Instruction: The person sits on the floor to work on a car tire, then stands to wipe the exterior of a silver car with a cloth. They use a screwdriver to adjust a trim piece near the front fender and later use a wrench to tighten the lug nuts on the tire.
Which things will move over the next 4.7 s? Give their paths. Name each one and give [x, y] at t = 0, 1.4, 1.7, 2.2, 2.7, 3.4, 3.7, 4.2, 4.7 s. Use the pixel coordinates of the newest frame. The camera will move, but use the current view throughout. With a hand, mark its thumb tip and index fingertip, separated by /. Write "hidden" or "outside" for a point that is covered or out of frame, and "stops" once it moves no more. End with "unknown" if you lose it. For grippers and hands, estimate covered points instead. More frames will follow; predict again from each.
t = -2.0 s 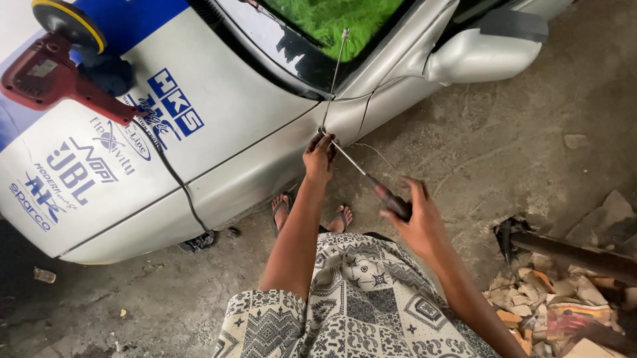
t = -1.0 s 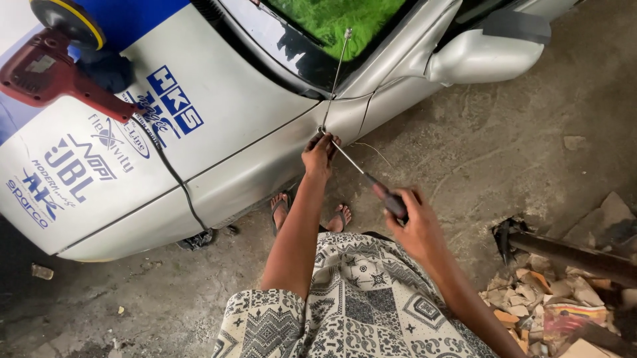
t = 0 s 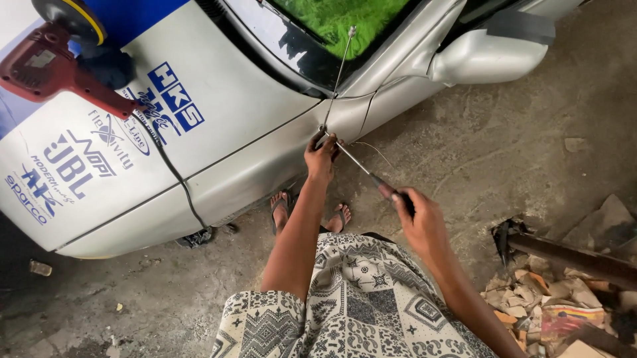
right hand: [396, 201]/[397, 198] [391, 202]/[403, 187] [394, 201]/[398, 202] [401, 199]/[400, 198] [393, 198]/[408, 179] [401, 200]/[401, 195] [395, 209]/[401, 187] [396, 207]/[402, 187] [398, 203]/[402, 200]

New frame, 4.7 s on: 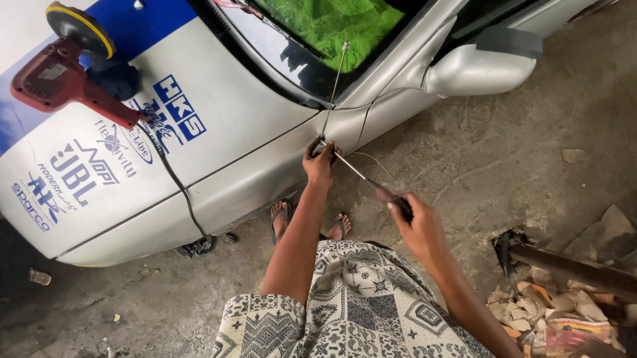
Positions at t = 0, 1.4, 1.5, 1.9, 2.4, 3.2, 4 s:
right hand: [393, 209]/[397, 207] [383, 212]/[398, 192] [388, 217]/[397, 198] [389, 218]/[399, 196] [390, 213]/[397, 201] [387, 216]/[398, 199] [389, 214]/[402, 195]

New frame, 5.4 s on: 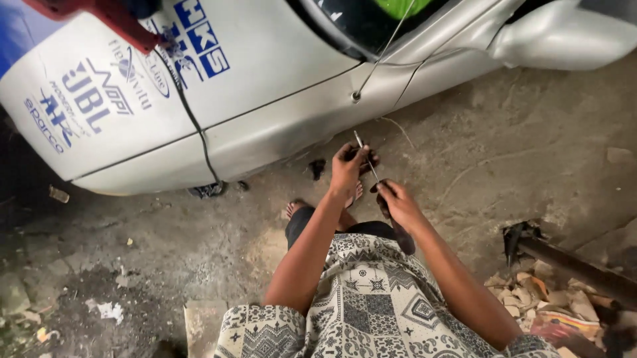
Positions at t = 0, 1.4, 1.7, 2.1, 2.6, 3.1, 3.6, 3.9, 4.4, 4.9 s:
long screwdriver with black and red handle: [383, 193] [318, 199] [317, 186] [315, 188] [310, 181] stops
left hand: [368, 146]/[366, 147] [297, 174]/[298, 174] [298, 159]/[297, 156] [300, 163]/[299, 160] [291, 157]/[290, 156] stops
right hand: [388, 185]/[383, 192] [315, 200]/[315, 200] [317, 196]/[317, 191] [320, 203]/[320, 196] [317, 197]/[319, 190] [319, 195]/[320, 188] [319, 200]/[321, 192] stops

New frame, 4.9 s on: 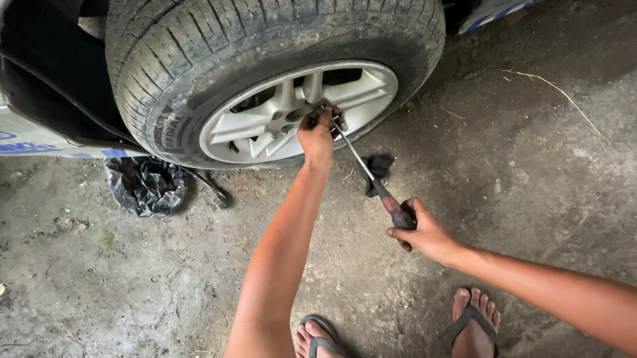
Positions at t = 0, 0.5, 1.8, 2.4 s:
long screwdriver with black and red handle: [372, 180] [374, 178] [421, 212] [418, 186]
small black cloth: [377, 170] [377, 170] [372, 169] [384, 184]
left hand: [326, 106]/[325, 110] [327, 106]/[328, 107] [372, 190]/[373, 182] [383, 165]/[383, 162]
right hand: [395, 230]/[402, 212] [394, 227]/[397, 213] [422, 225]/[426, 236] [415, 200]/[414, 209]

